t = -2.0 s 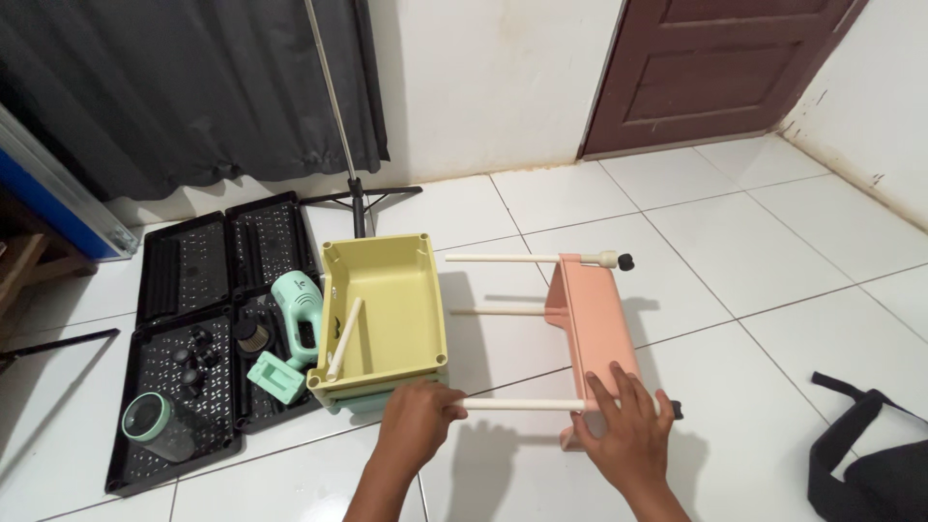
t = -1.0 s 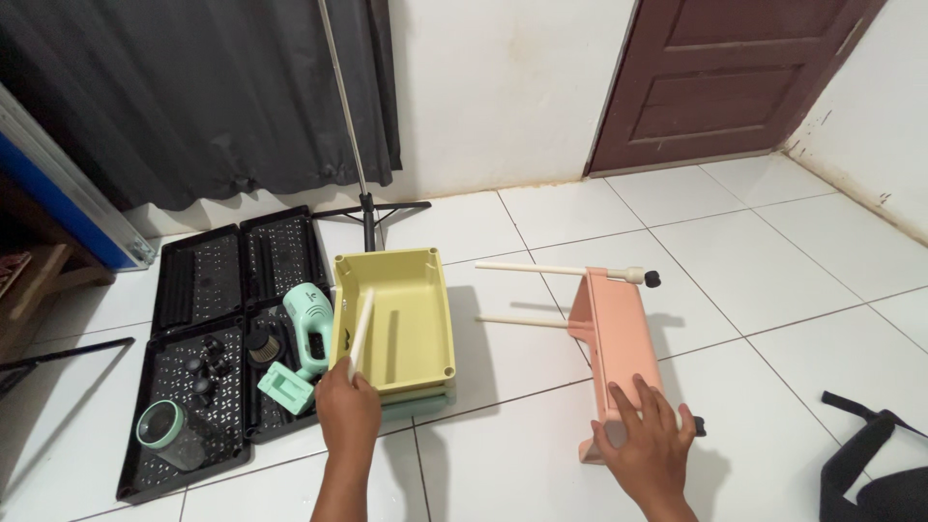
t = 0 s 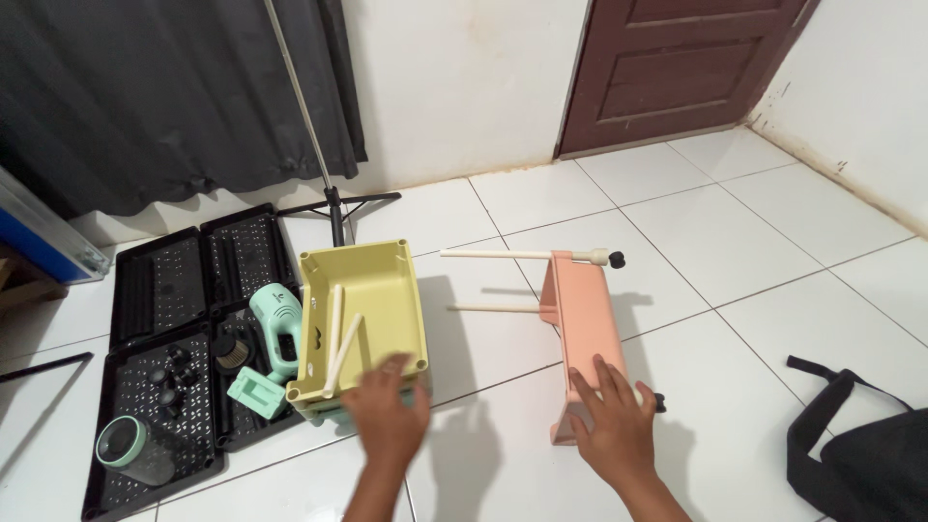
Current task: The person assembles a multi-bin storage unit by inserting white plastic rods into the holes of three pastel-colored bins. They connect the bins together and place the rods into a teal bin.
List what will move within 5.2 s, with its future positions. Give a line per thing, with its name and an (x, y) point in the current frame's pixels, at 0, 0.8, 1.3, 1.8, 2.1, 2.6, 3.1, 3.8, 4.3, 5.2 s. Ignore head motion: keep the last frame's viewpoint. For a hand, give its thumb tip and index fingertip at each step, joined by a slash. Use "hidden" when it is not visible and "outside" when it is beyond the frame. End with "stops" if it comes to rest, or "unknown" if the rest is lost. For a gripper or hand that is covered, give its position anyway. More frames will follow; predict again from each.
pink plastic bin with caster wheels: (586, 334) (570, 344) (551, 347) (565, 355) (587, 363) (586, 356) (581, 361) (582, 344) (555, 323) (586, 336)
white plastic rod: (496, 254) (496, 254) (459, 267) (460, 265) (496, 257) (484, 268) (477, 289) (474, 340) (460, 378) (488, 409)
white plastic rod: (493, 307) (493, 307) (471, 311) (471, 287) (515, 250) (494, 246) (492, 243) (486, 246) (442, 269) (467, 280)
left hand: (416, 389)/(407, 358) (543, 462)/(531, 410) (536, 433)/(538, 413) (546, 464)/(551, 439) (541, 464)/(545, 441) (527, 464)/(509, 402) (482, 404)/(450, 361) (466, 389)/(444, 349) (487, 395)/(475, 366) (526, 423)/(498, 427)
right hand: (573, 421)/(572, 369) (595, 389)/(609, 388) (577, 416)/(590, 380) (589, 440)/(598, 423) (586, 473)/(595, 450) (585, 456)/(602, 432) (586, 472)/(598, 455) (583, 467)/(594, 430) (567, 420)/(570, 394) (565, 414)/(561, 370)

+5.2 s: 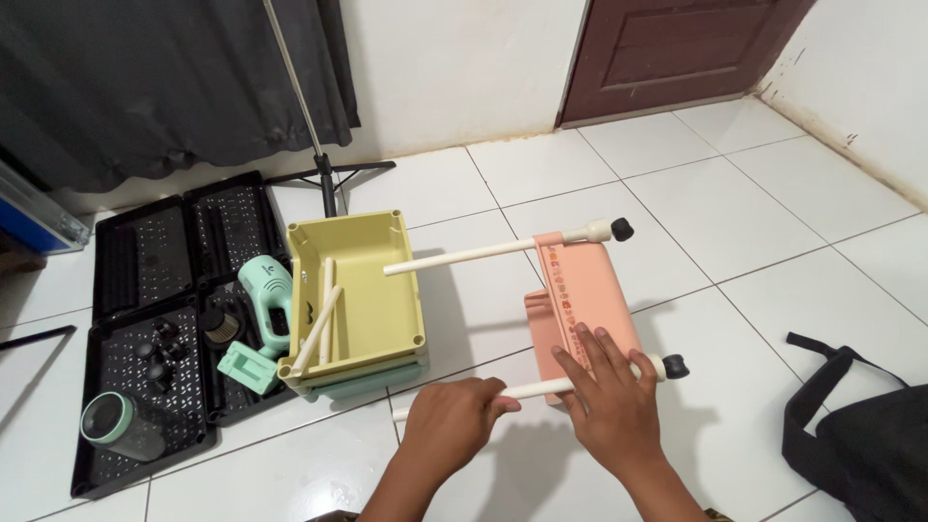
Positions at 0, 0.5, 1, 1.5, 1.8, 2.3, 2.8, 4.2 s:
pink plastic bin with caster wheels: (583, 315) (592, 311) (588, 313) (592, 312) (592, 313) (593, 314) (595, 317) (595, 345)
white plastic rod: (483, 399) (499, 377) (500, 397) (364, 312) (314, 322) (319, 315) (342, 306) (353, 308)
white plastic rod: (460, 257) (479, 246) (479, 246) (479, 246) (479, 246) (479, 246) (479, 246) (480, 315)
white plastic rod: (318, 331) (318, 331) (318, 331) (318, 331) (318, 331) (321, 323) (345, 326) (364, 305)
left hand: (520, 404)/(492, 408) (474, 388)/(460, 364) (465, 403)/(453, 430) (335, 372)/(321, 348) (314, 359)/(297, 342) (315, 359)/(302, 344) (344, 358)/(340, 316) (440, 353)/(422, 325)
right hand: (560, 393)/(557, 350) (576, 382)/(574, 341) (575, 389)/(570, 345) (577, 381)/(581, 339) (578, 381)/(581, 341) (577, 382)/(579, 342) (580, 387)/(579, 349) (594, 399)/(596, 389)

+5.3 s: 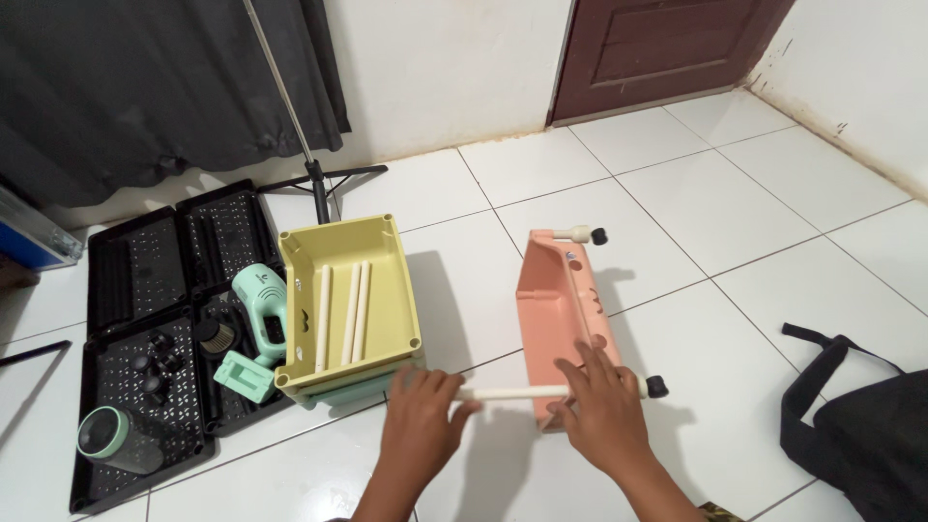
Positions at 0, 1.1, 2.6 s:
white plastic rod: (500, 393) (502, 407) (368, 341)
left hand: (477, 404)/(461, 384) (483, 421)/(470, 423) (362, 358)/(335, 327)

